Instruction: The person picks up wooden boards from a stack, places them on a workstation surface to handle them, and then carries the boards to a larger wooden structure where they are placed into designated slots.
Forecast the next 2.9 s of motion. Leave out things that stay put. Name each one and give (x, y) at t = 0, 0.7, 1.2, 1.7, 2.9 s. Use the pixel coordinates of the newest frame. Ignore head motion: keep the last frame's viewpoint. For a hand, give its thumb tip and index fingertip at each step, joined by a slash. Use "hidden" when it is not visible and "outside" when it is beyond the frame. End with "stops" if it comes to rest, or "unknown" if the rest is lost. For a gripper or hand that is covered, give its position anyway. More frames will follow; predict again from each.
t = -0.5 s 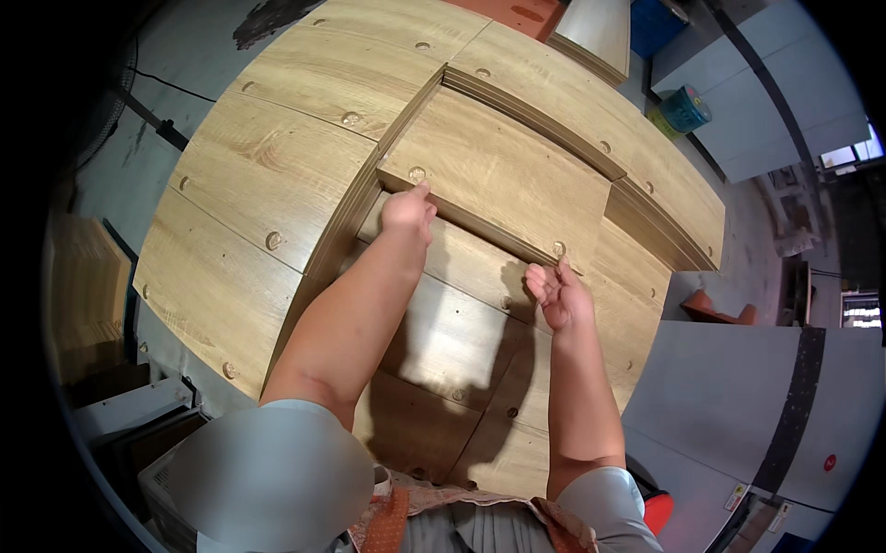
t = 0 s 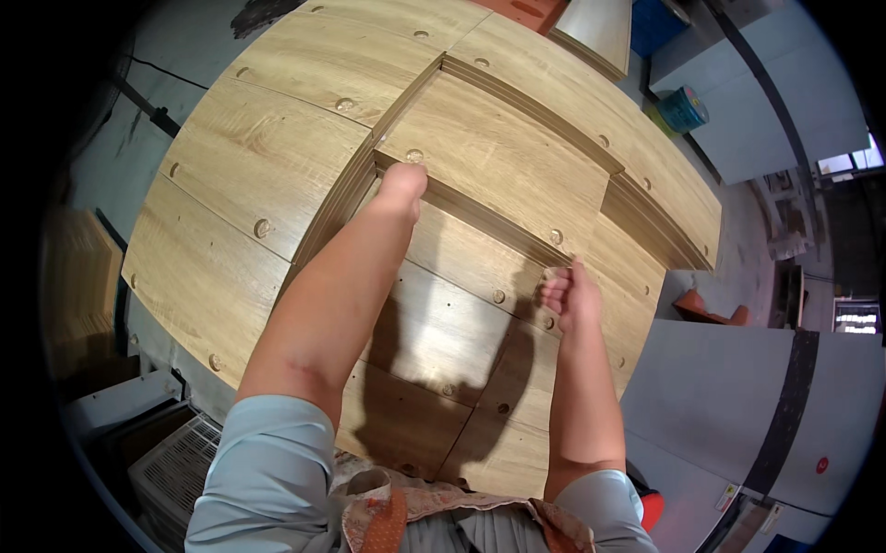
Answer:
left hand: (425, 164)/(420, 172) (418, 207)/(420, 214) (364, 515)/(365, 515) outside outside
right hand: (578, 259)/(561, 269) (582, 250)/(572, 251) (435, 507)/(433, 506) (435, 473)/(434, 463) outside

